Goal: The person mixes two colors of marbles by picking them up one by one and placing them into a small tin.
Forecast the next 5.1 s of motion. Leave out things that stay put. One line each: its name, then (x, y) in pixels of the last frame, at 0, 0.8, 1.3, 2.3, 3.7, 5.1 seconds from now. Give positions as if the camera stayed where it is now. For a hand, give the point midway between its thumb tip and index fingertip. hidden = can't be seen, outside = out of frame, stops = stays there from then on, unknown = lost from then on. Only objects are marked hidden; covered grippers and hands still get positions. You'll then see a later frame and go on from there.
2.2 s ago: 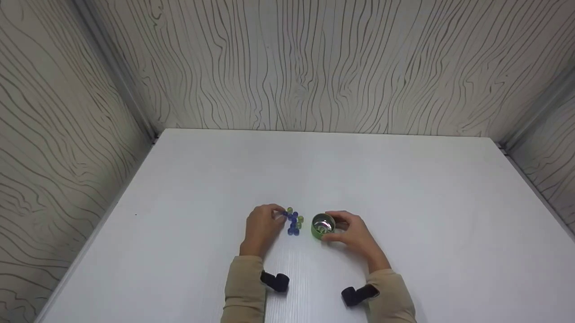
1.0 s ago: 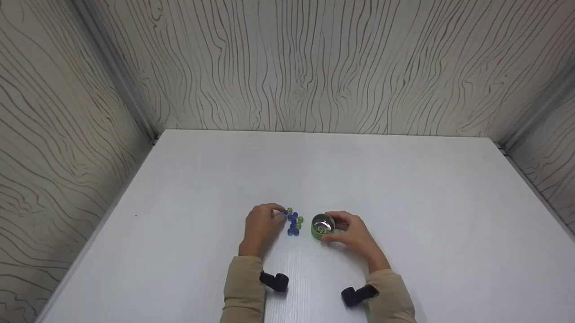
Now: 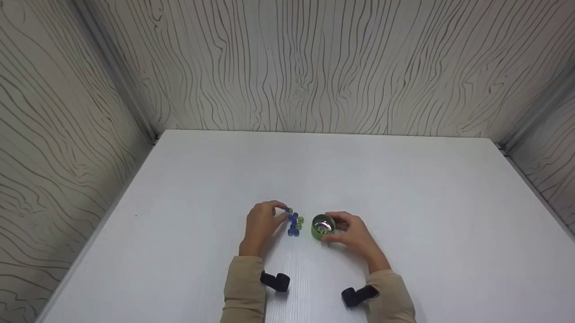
blue marble: (287, 209) (290, 208) (293, 207) (301, 208) (313, 212) (320, 217)
left hand: (294, 220) (297, 216) (300, 216) (308, 217) (319, 221) (325, 226)

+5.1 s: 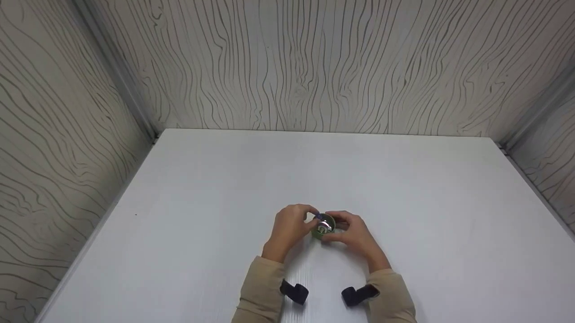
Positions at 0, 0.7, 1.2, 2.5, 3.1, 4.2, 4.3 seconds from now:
left hand: (325, 225) (324, 227) (321, 223) (310, 220) (300, 217) (295, 240) (295, 240)

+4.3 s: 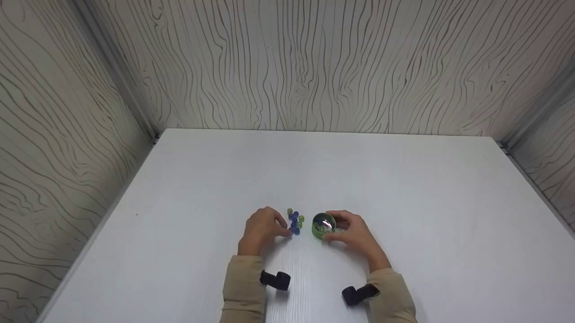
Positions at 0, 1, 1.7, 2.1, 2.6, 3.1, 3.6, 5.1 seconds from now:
blue marble: (292, 231) (292, 231) (290, 232) (290, 232) (290, 232) (290, 231) (291, 230) (299, 219)
left hand: (295, 240) (296, 241) (295, 242) (296, 242) (295, 241) (295, 240) (295, 239) (304, 226)

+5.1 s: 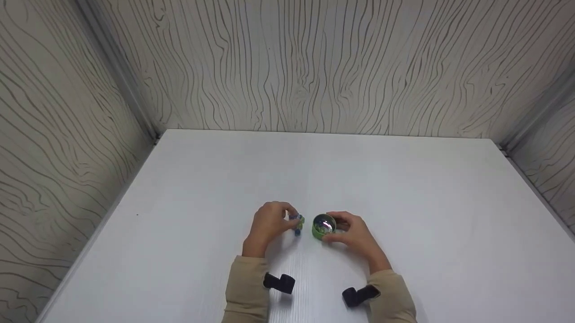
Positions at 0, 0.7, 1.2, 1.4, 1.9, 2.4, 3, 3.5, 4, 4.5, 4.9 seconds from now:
blue marble: (299, 220) (309, 215) (314, 216) (316, 217) (319, 219) (323, 221) (324, 224) (325, 227) (325, 227) hidden hidden
left hand: (304, 227) (315, 224) (320, 224) (322, 225) (326, 228) (328, 229) (329, 233) (330, 234) (331, 234) (326, 229) (324, 226)

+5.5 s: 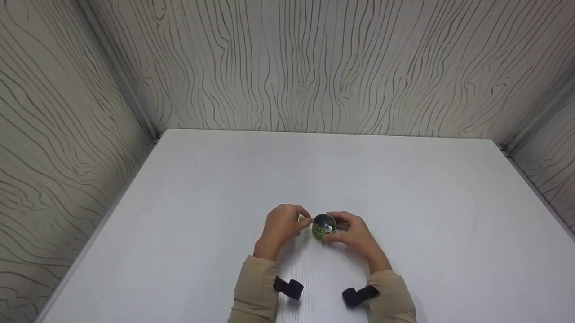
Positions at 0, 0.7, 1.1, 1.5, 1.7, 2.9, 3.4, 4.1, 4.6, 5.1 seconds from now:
left hand: (318, 227) (313, 231) (309, 236) (307, 239) (306, 239) (304, 243) (304, 244) (306, 242) (307, 238) (311, 233)

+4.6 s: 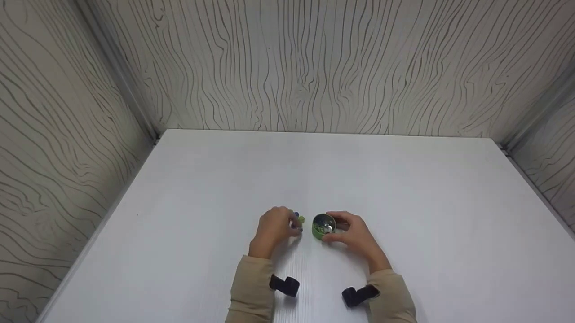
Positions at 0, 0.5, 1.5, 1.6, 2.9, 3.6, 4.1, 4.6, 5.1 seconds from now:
blue marble: (300, 231) (303, 227) (306, 219) (307, 219) (317, 218) (321, 220) (324, 223) stops
left hand: (307, 237) (310, 233) (313, 228) (314, 227) (323, 226) (328, 228) (330, 230) (331, 233) (333, 235)

